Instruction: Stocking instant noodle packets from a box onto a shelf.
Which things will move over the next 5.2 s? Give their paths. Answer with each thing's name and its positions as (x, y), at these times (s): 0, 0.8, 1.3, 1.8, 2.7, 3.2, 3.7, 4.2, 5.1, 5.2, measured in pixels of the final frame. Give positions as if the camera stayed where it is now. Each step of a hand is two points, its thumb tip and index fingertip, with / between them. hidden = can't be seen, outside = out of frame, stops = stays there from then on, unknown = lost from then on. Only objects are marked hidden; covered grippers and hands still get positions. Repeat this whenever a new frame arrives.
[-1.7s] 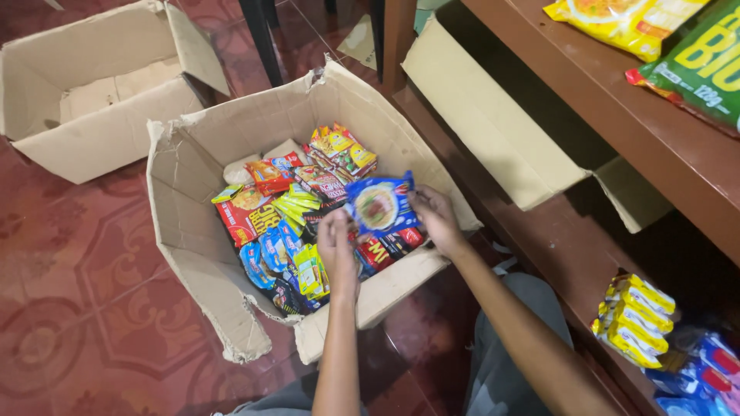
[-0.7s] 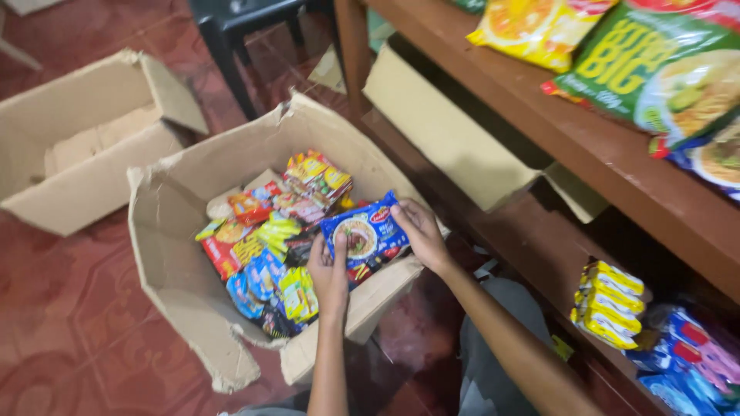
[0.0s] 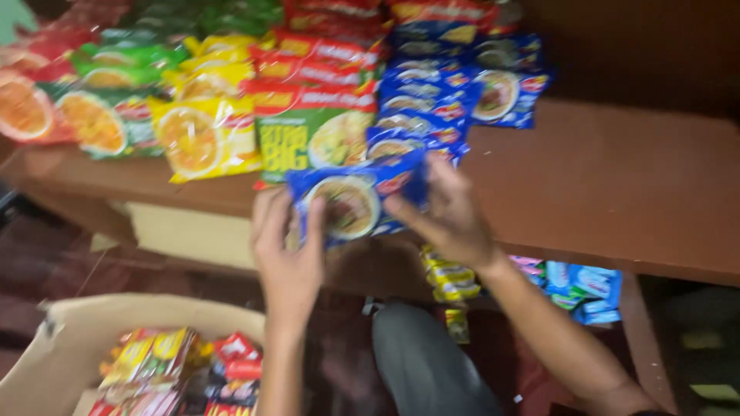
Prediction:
blue Lucky Me noodle packet: (358, 201) (509, 111) (511, 117) (513, 108) stops
blue Lucky Me noodle packet: hidden hidden hidden hidden hidden hidden (194, 349) outside (183, 372) (200, 356)
left hand: (316, 198)/(303, 193) (484, 125)/(472, 79) (483, 104)/(481, 80) (445, 163)/(434, 131) outside outside outside outside outside (176, 404)/(157, 403)
right hand: (389, 205)/(393, 156) (529, 118)/(539, 101) (520, 134)/(553, 86) (502, 172)/(534, 143) (218, 385)/(218, 377) (228, 379)/(216, 366) (187, 334)/(184, 334) (160, 388)/(158, 390) (212, 318)/(217, 330) (229, 300)/(223, 310)

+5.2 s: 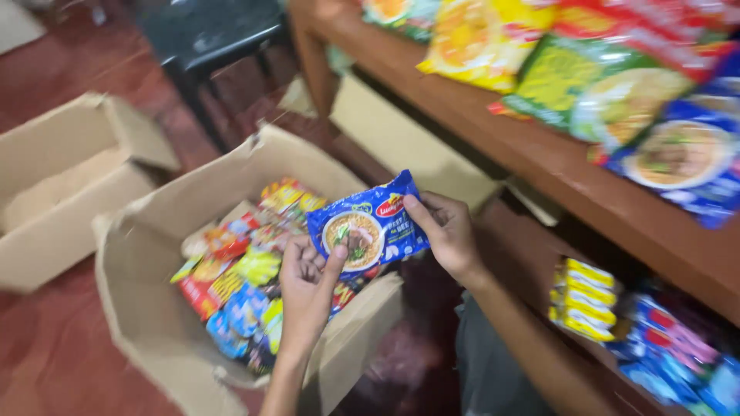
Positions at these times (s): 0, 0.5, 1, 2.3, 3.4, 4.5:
blue Lucky Me noodle packet: (369, 228) (733, 185) outside hidden hidden hidden
left hand: (341, 250)/(328, 241) (646, 191)/(602, 177) outside (442, 216)/(447, 181) (246, 316)/(241, 299) (284, 286)/(266, 277)
right hand: (410, 198)/(397, 204) outside outside (508, 215)/(521, 208) (293, 272)/(278, 247) (300, 231)/(293, 229)

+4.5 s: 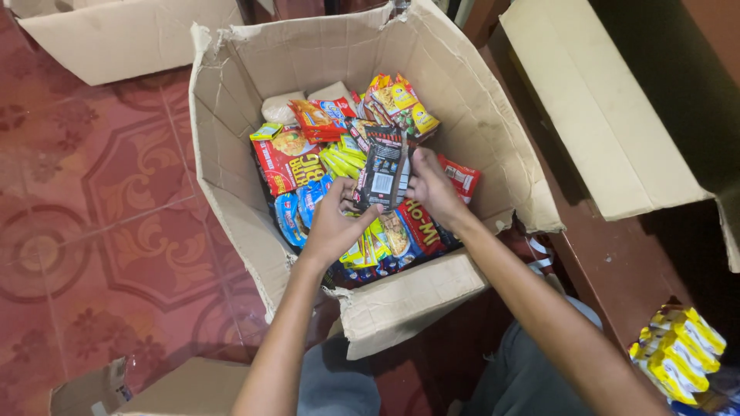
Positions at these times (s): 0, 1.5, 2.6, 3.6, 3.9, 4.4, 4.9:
black and red Nissin Ramen packet: (384, 171) (536, 143) outside outside outside stops
left hand: (383, 208)/(364, 189) (480, 175)/(474, 169) outside outside outside (483, 163)/(507, 127) (346, 150)/(342, 142)
right hand: (419, 154)/(406, 147) (532, 167)/(518, 141) outside outside outside (618, 170)/(624, 170) (373, 154)/(398, 137)

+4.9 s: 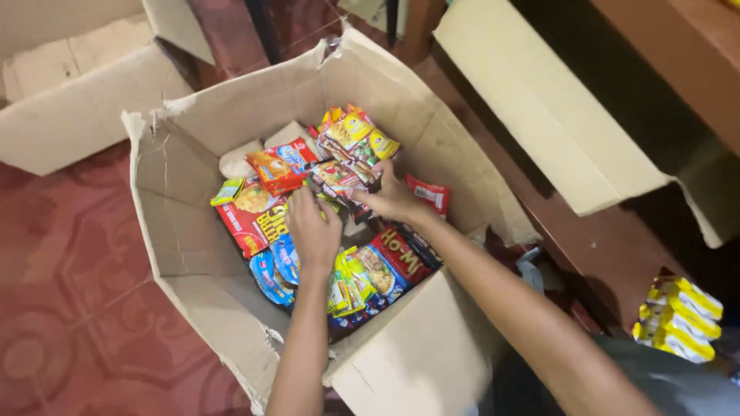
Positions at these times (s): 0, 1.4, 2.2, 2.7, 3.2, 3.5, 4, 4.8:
black and red Nissin Ramen packet: (346, 186) (419, 217) outside outside outside outside outside hidden
left hand: (322, 200)/(317, 194) (374, 217)/(385, 215) outside outside outside outside outside (362, 233)/(349, 220)
right hand: (350, 195)/(372, 170) (444, 209)/(421, 210) outside outside outside outside outside (451, 219)/(443, 198)

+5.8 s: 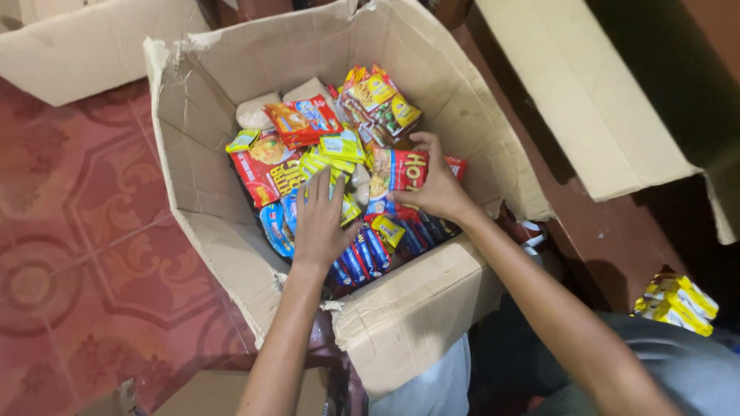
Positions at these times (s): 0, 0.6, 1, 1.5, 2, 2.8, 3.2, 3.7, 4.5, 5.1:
red Ho-Mi noodle packet: (399, 181) (384, 212) (380, 203) (425, 190) (707, 211) outside outside outside outside hidden
strip of yellow sachets: (345, 206) (316, 198) stops
left hand: (356, 221)/(339, 173) (361, 204)/(364, 197) (338, 196)/(353, 193) (377, 199)/(383, 186) (638, 200)/(636, 181) outside outside outside outside (510, 228)/(539, 213)
right hand: (390, 196)/(411, 139) (394, 216)/(389, 175) (419, 186)/(394, 196) (477, 180)/(443, 182) outside outside outside outside outside outside

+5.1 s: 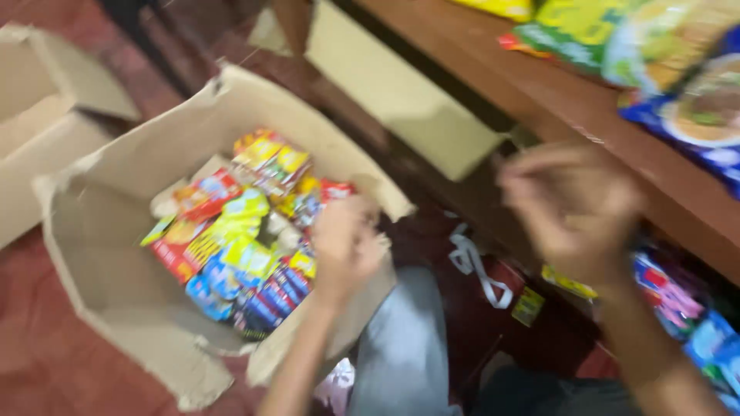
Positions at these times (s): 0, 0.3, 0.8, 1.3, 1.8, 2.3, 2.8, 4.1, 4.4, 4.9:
red Ho-Mi noodle packet: hidden hidden (303, 242) (309, 241) (290, 221) (301, 204) (312, 213) (310, 212) (341, 188) (697, 148)
left hand: (363, 224)/(372, 206) (277, 228)/(274, 213) (289, 246)/(292, 236) (305, 247)/(305, 245) (255, 222)/(256, 216) (301, 226)/(282, 208) (278, 215)/(285, 216) (291, 223)/(294, 217) (316, 197)/(316, 188) (637, 145)/(626, 83)
right hand: (519, 179)/(524, 167) (331, 207)/(328, 203) (317, 245)/(315, 237) (333, 245)/(317, 245) (308, 222)/(310, 211) (317, 207)/(321, 192) (329, 194)/(328, 187) (326, 200)/(328, 187) (363, 180)/(363, 166) outside

